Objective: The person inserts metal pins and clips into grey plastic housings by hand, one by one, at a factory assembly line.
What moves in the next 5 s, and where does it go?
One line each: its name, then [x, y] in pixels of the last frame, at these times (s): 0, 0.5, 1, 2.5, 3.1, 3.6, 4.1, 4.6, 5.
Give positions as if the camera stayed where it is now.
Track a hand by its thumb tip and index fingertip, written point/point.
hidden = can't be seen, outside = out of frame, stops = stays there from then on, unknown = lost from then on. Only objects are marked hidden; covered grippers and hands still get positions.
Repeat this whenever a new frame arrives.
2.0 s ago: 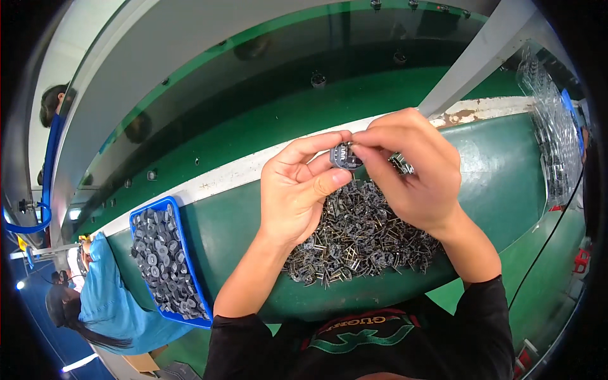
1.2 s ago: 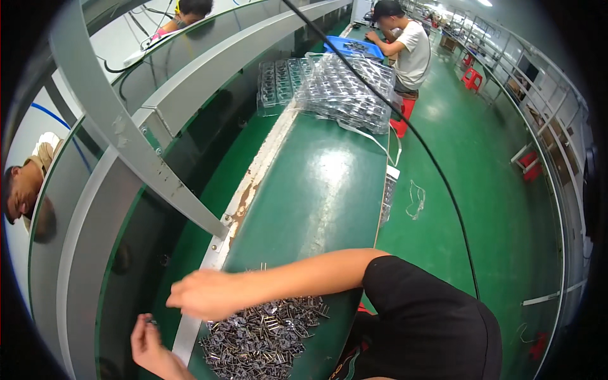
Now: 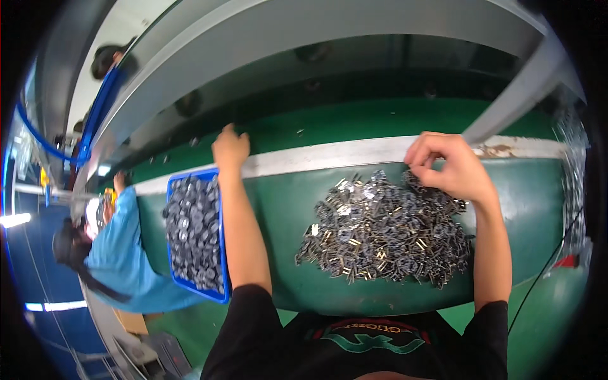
grey plastic housing: [233, 128] [348, 137] [393, 173] [419, 81] stops
metal pin insert: [412, 175] [405, 168] [398, 173] [419, 79] [419, 79] [419, 79] [419, 79] [419, 79] hidden
grey plastic housing: hidden hidden [237, 133] [224, 133] [397, 148] [399, 168] [392, 158] [288, 115] [397, 99]
metal pin insert: hidden hidden hidden [397, 164] [401, 169] [401, 173] [394, 160] [289, 115] [397, 98]
grey plastic housing: hidden hidden hidden hidden [224, 142] [224, 142] [224, 142] [224, 142] [270, 133]
left hand: [242, 136]/[232, 125] [338, 138]/[343, 122] [376, 177]/[390, 151] [233, 126]/[223, 124] [381, 164]/[388, 131] [397, 188]/[404, 152] [396, 172]/[402, 146] [285, 112]/[281, 110] [239, 136]/[230, 132]
right hand: [416, 175]/[418, 171] [406, 163]/[406, 155] [404, 171]/[408, 161] [402, 171]/[404, 167] [409, 168]/[405, 158] [410, 170]/[409, 159] [407, 161]/[398, 149] [437, 164]/[442, 157] [438, 159]/[424, 155]

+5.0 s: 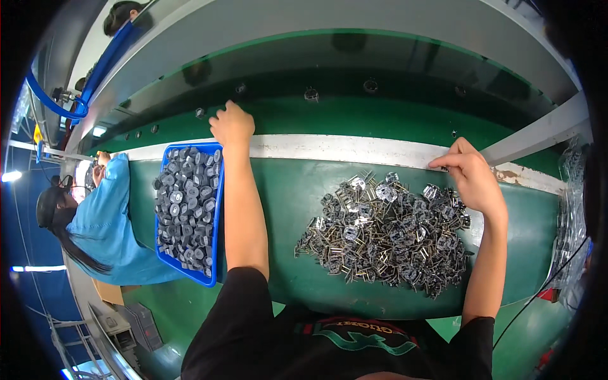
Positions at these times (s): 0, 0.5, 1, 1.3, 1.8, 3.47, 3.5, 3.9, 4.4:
grey plastic housing: [294, 109] [388, 117] [410, 197] [383, 224] [399, 209] [446, 155] [446, 153] [371, 97] [461, 115]
metal pin insert: [444, 168] [427, 171] [433, 170] [449, 150] [446, 160] [437, 154] [439, 152] [377, 96] [462, 114]
left hand: [248, 110]/[238, 104] [373, 99]/[381, 101] [420, 154]/[430, 143] [404, 172]/[407, 155] [392, 221]/[402, 196] [417, 156]/[427, 135] [413, 148]/[420, 130] [349, 99]/[347, 94] [348, 88]/[350, 72]
right hand: [452, 170]/[439, 164] [426, 172]/[426, 159] [434, 166]/[437, 156] [449, 147]/[452, 139] [447, 163]/[448, 150] [445, 163]/[447, 152] [443, 162]/[444, 151] [436, 190]/[436, 185] [432, 182]/[423, 175]

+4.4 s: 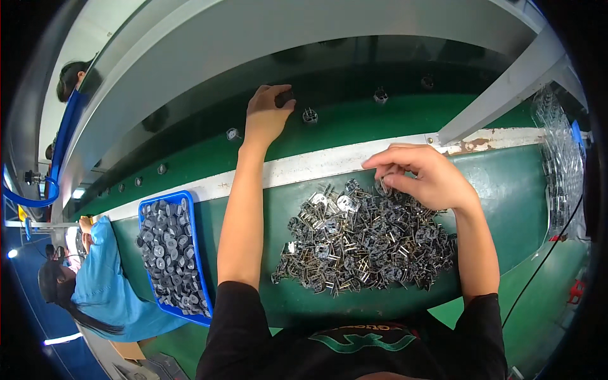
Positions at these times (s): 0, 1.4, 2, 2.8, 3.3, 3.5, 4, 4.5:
grey plastic housing: [283, 99] [355, 180] [365, 194] [267, 108] [281, 106] stops
metal pin insert: [383, 183] [390, 173] [368, 185] [315, 134] [281, 105] stops
grey plastic housing: [233, 135] [233, 135] [233, 135] [233, 135] [233, 135] [328, 120] [387, 136] [412, 162]
metal pin insert: hidden hidden hidden hidden [392, 171] [395, 164] [403, 143] [395, 161]
left hand: [288, 104]/[286, 88] [363, 198]/[369, 164] [374, 205]/[366, 143] [272, 107]/[272, 96] [318, 120]/[325, 97] [327, 124]/[330, 107] [358, 140]/[362, 112] [382, 179]/[382, 143]
right hand: [390, 181]/[378, 177] [398, 174]/[393, 166] [373, 186]/[374, 178] [400, 186]/[389, 182] [395, 172]/[390, 170] [407, 154]/[396, 160] [411, 139]/[396, 130] [400, 159]/[406, 148]

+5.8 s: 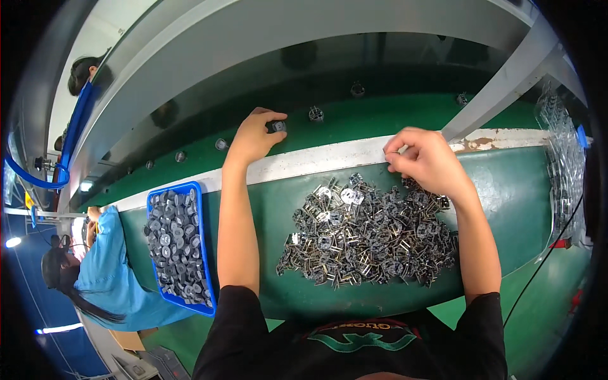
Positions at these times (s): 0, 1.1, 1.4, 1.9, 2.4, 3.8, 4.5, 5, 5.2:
grey plastic housing: [276, 126] [339, 120] [344, 119] [379, 137] [372, 132] [409, 136] [337, 107] [359, 98] [368, 95]
metal pin insert: hidden [403, 151] [389, 143] [408, 123] [395, 139] [395, 140] [382, 117] [373, 100] [369, 94]
grey plastic housing: [221, 144] [221, 144] [221, 144] [221, 144] [221, 144] [221, 144] [221, 144] [221, 144] [360, 115]
left hand: [281, 129]/[282, 113] [331, 111]/[340, 105] [335, 113]/[347, 104] [362, 130]/[382, 115] [361, 132]/[378, 111] [380, 150]/[384, 119] [325, 107]/[324, 97] [340, 110]/[342, 89] [353, 128]/[358, 107]
right hand: [393, 159]/[392, 158] [405, 155]/[395, 147] [390, 148]/[382, 144] [410, 126]/[411, 116] [401, 144]/[400, 129] [395, 135]/[406, 131] [410, 161]/[409, 149] [409, 180]/[408, 177] [396, 166]/[392, 160]

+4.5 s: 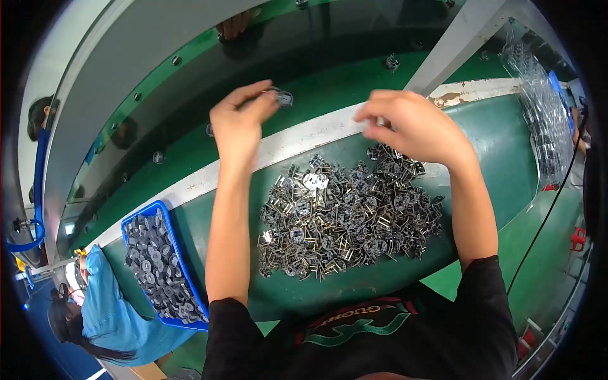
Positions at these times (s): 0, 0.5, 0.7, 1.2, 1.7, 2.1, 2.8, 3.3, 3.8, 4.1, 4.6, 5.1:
grey plastic housing: [271, 93] [293, 77] [301, 71] stops
metal pin insert: [322, 92] [307, 76] [301, 70] stops
grey plastic housing: [284, 98] [284, 98] [297, 97] [336, 117] [340, 114] [337, 117] [299, 99] [277, 89] stops
metal pin insert: hidden hidden [348, 138] [341, 120] [341, 115] [333, 116] [301, 99] [277, 88] stops
grey plastic housing: [210, 130] [210, 130] [210, 130] [210, 130] [210, 130] [210, 130] [210, 130] [330, 117] [331, 132] [337, 133] [316, 127] [253, 122]
metal pin insert: hidden hidden hidden hidden hidden hidden [366, 133] [345, 113] [336, 134] [339, 135] [317, 126] [254, 121]
left hand: [269, 95]/[267, 85] [288, 94]/[285, 72] [304, 109]/[306, 87] [343, 137]/[332, 97] [342, 131]/[329, 101] [323, 122]/[316, 105] [288, 104]/[282, 86] [325, 134]/[322, 91] [329, 148]/[335, 108] [332, 149]/[338, 108] [306, 130]/[308, 107] [248, 118]/[244, 101]
right hand: [371, 132]/[367, 120] [375, 152]/[373, 150] [356, 141]/[350, 135] [348, 120]/[351, 115] [346, 115]/[350, 110] [353, 119]/[344, 115] [366, 140]/[364, 135] [352, 114]/[346, 102] [354, 137]/[338, 124] [355, 141]/[339, 124] [345, 142]/[333, 123] [360, 143]/[345, 145]

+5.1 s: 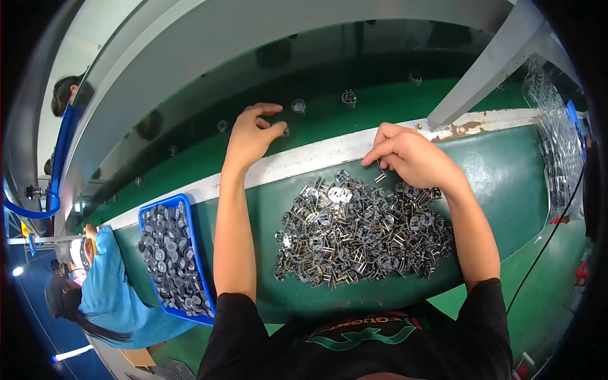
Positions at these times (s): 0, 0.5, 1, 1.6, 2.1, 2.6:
grey plastic housing: [284, 130] hidden hidden [354, 111] stops
metal pin insert: [285, 129] hidden hidden [354, 109] stops
grey plastic housing: [298, 106] [298, 106] [352, 123] [369, 144] [288, 116] [276, 134]
metal pin insert: hidden [370, 150] [375, 132] [367, 143] [288, 115] [277, 132]
left hand: [279, 125]/[276, 108] [318, 117]/[318, 96] [352, 134]/[356, 109] [367, 159]/[371, 126] [283, 114]/[287, 106] [290, 108]/[283, 88]
right hand: [383, 161]/[369, 162] [367, 149]/[362, 143] [375, 129]/[375, 119] [373, 139]/[374, 131] [384, 164]/[380, 155] [378, 159]/[365, 156]

